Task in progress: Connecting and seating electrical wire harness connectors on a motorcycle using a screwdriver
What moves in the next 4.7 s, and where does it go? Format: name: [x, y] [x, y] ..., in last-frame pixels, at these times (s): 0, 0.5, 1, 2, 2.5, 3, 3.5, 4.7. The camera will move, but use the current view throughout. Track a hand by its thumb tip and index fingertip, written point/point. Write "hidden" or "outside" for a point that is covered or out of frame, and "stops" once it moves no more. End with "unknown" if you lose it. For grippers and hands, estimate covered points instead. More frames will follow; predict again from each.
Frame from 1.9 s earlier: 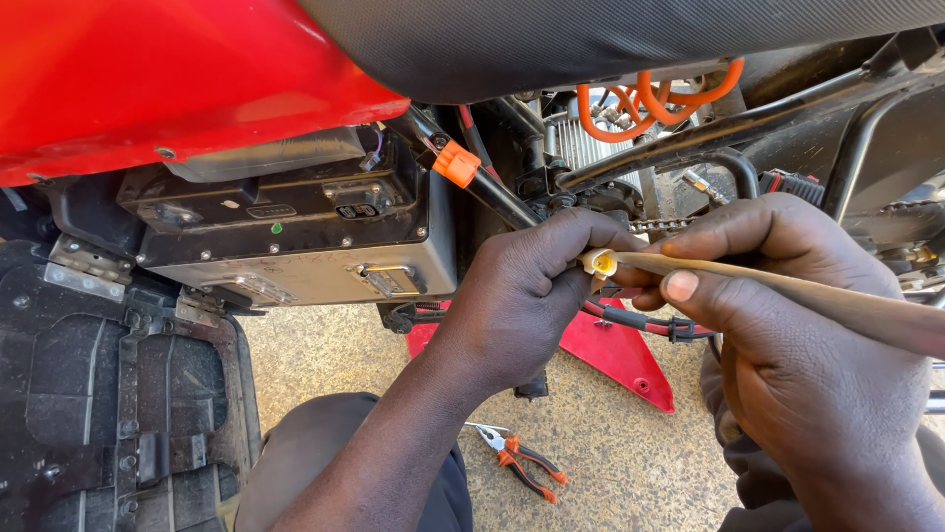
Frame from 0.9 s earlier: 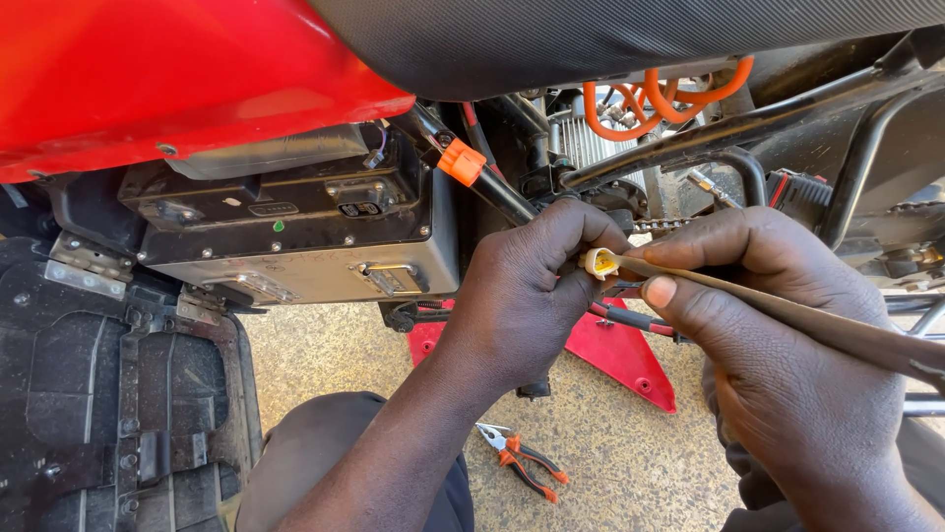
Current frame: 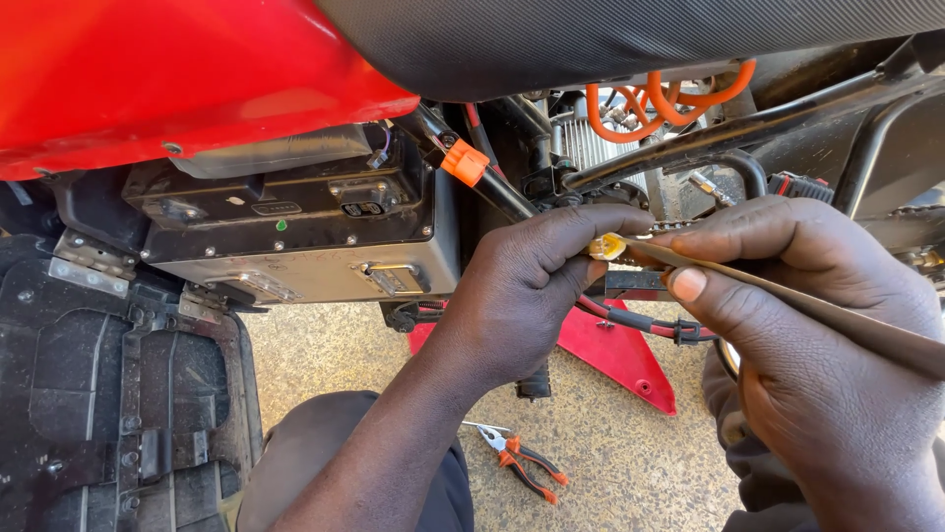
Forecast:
knife with tape-wrapped handle: [848, 324] [852, 328] [855, 354] [853, 371] [842, 359] [837, 373] [831, 358] [843, 347]
left hand: [599, 268]/[643, 222] [600, 263]/[641, 246] [616, 279]/[642, 245] [621, 285]/[648, 249] [616, 275]/[642, 236] [619, 287]/[650, 244] [617, 286]/[648, 245] [629, 276]/[628, 254]
right hand: [676, 271]/[681, 241] [667, 287]/[669, 256] [665, 293]/[663, 266] [665, 296]/[664, 275] [665, 286]/[675, 257] [661, 299]/[657, 275] [662, 293]/[651, 276] [670, 299]/[684, 276]

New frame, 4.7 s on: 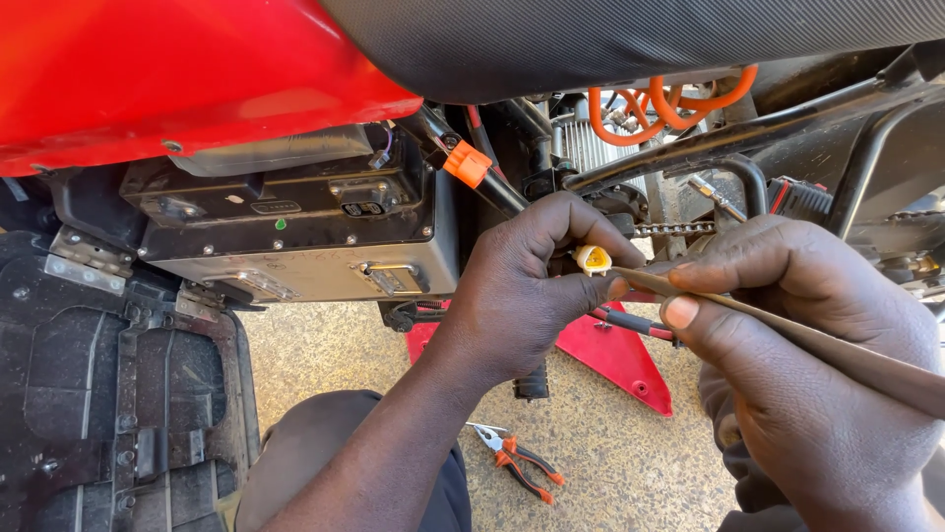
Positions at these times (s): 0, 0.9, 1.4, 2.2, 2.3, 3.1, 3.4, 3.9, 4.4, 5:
knife with tape-wrapped handle: [842, 353] [822, 382] [828, 350] [821, 380] [818, 365] [825, 357] [814, 382] [817, 361] stops
left hand: [629, 280]/[628, 258] [631, 281]/[619, 268] [636, 287]/[625, 271] [635, 281]/[620, 264] [636, 279]/[621, 257] [633, 280]/[629, 260] [629, 279]/[625, 259] [637, 277]/[624, 253] [634, 281]/[632, 255] [628, 278]/[644, 225]
right hand: [670, 304]/[684, 281] [645, 302]/[645, 279] [647, 294]/[650, 273] [655, 299]/[649, 274] [651, 293]/[652, 268] [655, 297]/[665, 272] [650, 303]/[655, 279] [646, 286]/[652, 263] stops

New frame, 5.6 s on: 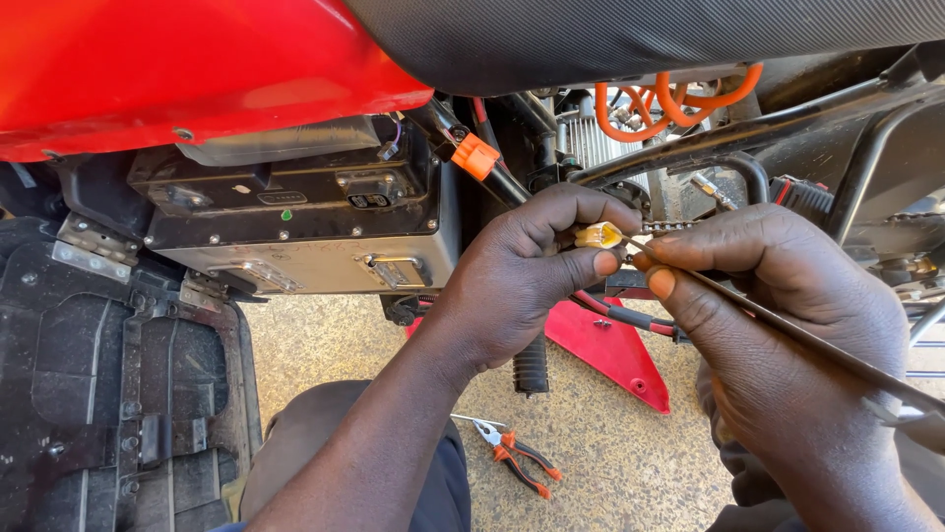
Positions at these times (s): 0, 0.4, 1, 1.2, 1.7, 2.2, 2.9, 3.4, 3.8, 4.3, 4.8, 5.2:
knife with tape-wrapped handle: [827, 349] [823, 352] [832, 337] [831, 361] [864, 295] [829, 360] [833, 328] [822, 341] [827, 334] [828, 339] [822, 352] [821, 333]
white and yellow wire connector: [598, 236] [601, 238] [601, 247] [597, 257] [583, 241] [593, 252] [596, 259] [597, 259] [595, 255] stops
left hand: [618, 263]/[633, 226] [618, 264]/[642, 230] [615, 273]/[644, 239] [610, 284]/[644, 253] [618, 263]/[611, 242] [619, 271]/[621, 248] [609, 280]/[611, 260] [621, 279]/[613, 256] [610, 275]/[612, 252] [606, 279]/[607, 258] [599, 279]/[607, 257] [608, 277]/[605, 253]
right hand: [659, 275]/[662, 252] [661, 274]/[664, 254] [661, 289]/[672, 263] [653, 320]/[653, 301] [714, 285]/[741, 258] [661, 289]/[665, 271] [656, 287]/[676, 275] [659, 289]/[677, 275] [655, 281]/[678, 264] [651, 278]/[676, 267] [652, 296]/[670, 279] [645, 280]/[676, 269]

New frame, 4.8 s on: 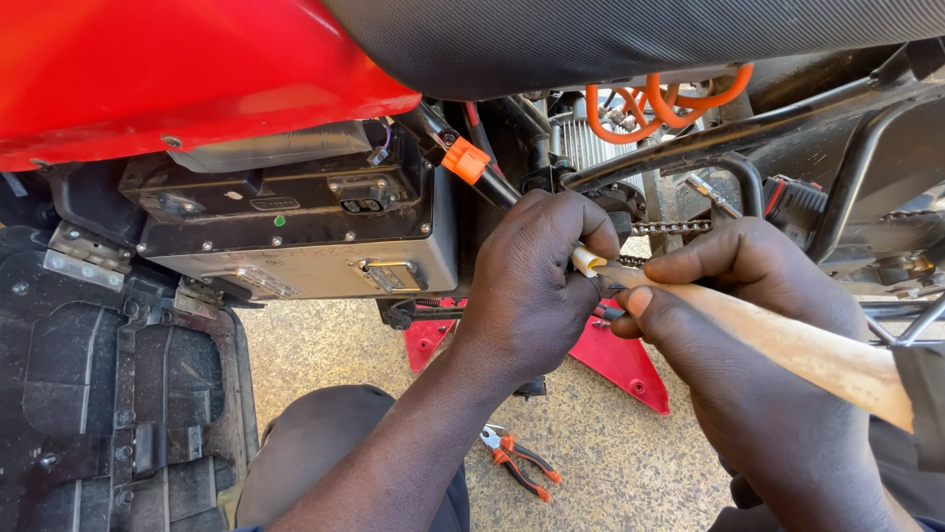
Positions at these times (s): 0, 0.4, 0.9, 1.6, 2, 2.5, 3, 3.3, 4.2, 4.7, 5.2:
knife with tape-wrapped handle: [812, 353] [811, 334] [811, 327] [795, 361] [819, 335] [838, 319] [836, 326] [819, 345] [836, 302] [862, 317] [759, 351]
white and yellow wire connector: [588, 260] [582, 256] [585, 257] [583, 254] [601, 272] [612, 292] [598, 278] [601, 275] [611, 294] [597, 249] [615, 267]
left hand: [590, 280]/[597, 259] [599, 279]/[595, 255] [609, 271]/[602, 256] [584, 274]/[616, 250] [613, 278]/[634, 274] [602, 300]/[639, 290] [586, 299]/[621, 290] [604, 288]/[629, 281] [590, 307]/[631, 302] [624, 258]/[634, 227] [610, 271]/[626, 253]
right hand: [642, 297]/[660, 281] [635, 282]/[666, 270] [638, 282]/[667, 263] [629, 302]/[636, 277] [647, 297]/[659, 279] [659, 304]/[666, 290] [679, 307]/[686, 296] [651, 299]/[664, 290] [681, 320]/[684, 305] [692, 276]/[673, 253] [610, 293]/[631, 251]

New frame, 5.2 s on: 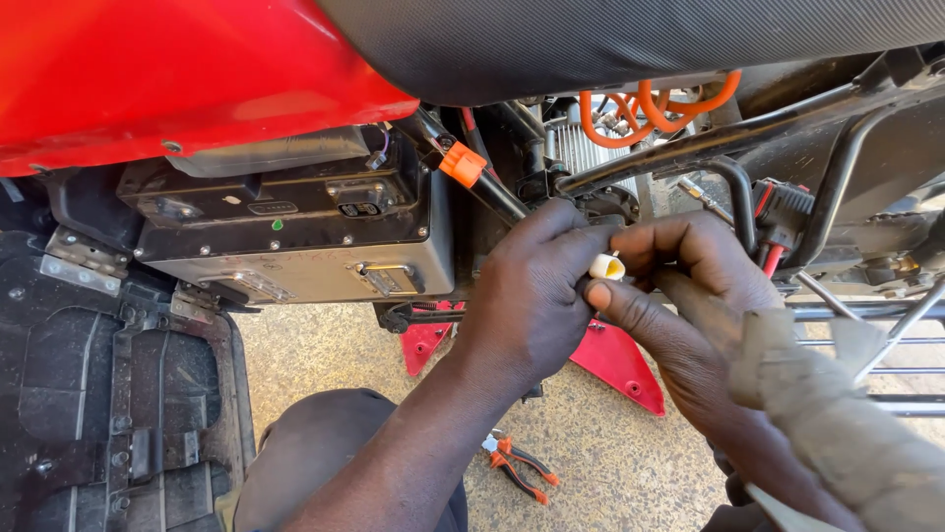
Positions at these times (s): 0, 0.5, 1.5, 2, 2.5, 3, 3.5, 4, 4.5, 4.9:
knife with tape-wrapped handle: [746, 347] [819, 268] [789, 303] [759, 314] [768, 311] [788, 299] [786, 304] [768, 286] [745, 306] [743, 308]
white and yellow wire connector: [607, 267] [645, 234] [613, 243] [605, 253] [606, 256] [622, 246] [579, 206] [527, 215] stops
left hand: [602, 272]/[617, 253] [602, 253]/[617, 232] [585, 253]/[599, 243] [580, 256]/[593, 248] [582, 257]/[593, 253] [594, 267]/[597, 248] [585, 231]/[597, 198] [506, 204]/[529, 191] [514, 202]/[532, 197] [514, 202]/[534, 197]
right hand: [601, 292]/[621, 252] [667, 241]/[671, 223] [620, 277]/[622, 212] [606, 280]/[606, 229] [612, 276]/[612, 231] [630, 264]/[633, 220] [641, 260]/[650, 209] [624, 267]/[635, 236] [607, 268]/[600, 234] [603, 266]/[596, 236]

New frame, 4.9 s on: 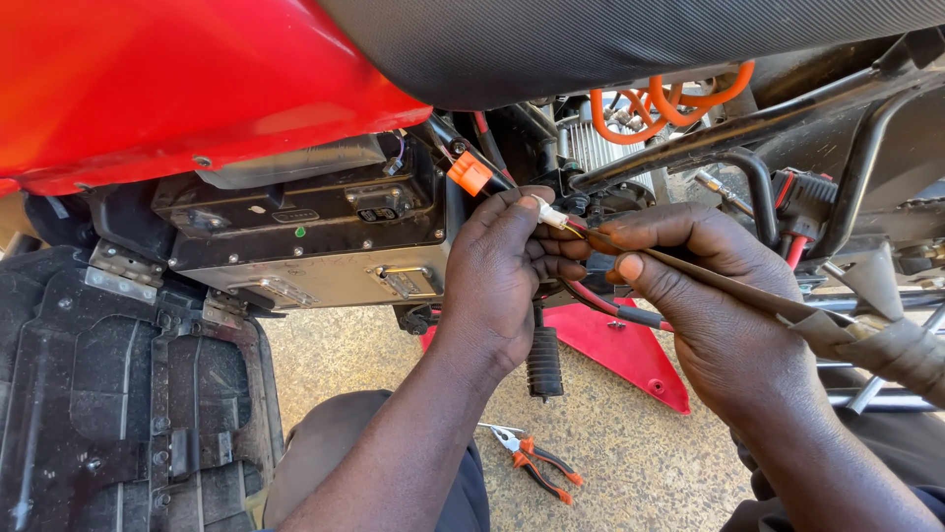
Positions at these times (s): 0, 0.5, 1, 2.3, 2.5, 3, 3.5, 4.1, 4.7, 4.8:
knife with tape-wrapped handle: [765, 300] [763, 296] [763, 298] [771, 266] [799, 267] [770, 269] [650, 367] [743, 310] [841, 276] [847, 290]
white and yellow wire connector: [549, 214] [550, 217] [549, 217] [578, 232] [564, 219] [556, 219] [552, 219] [548, 220] [596, 225] [601, 225]
left hand: [530, 202]/[550, 195] [533, 195]/[546, 212] [533, 196]/[546, 210] [566, 216]/[594, 211] [550, 197]/[564, 209] [540, 204]/[563, 199] [539, 204]/[556, 188] [533, 209]/[553, 188] [580, 237]/[619, 203] [585, 237]/[625, 202]
right hand: [620, 262]/[613, 231] [621, 262]/[617, 236] [623, 261]/[620, 232] [635, 238]/[635, 231] [654, 244]/[666, 223] [628, 260]/[638, 236] [564, 298]/[554, 293] [614, 264]/[615, 241] [708, 257]/[733, 221] [699, 265]/[718, 227]

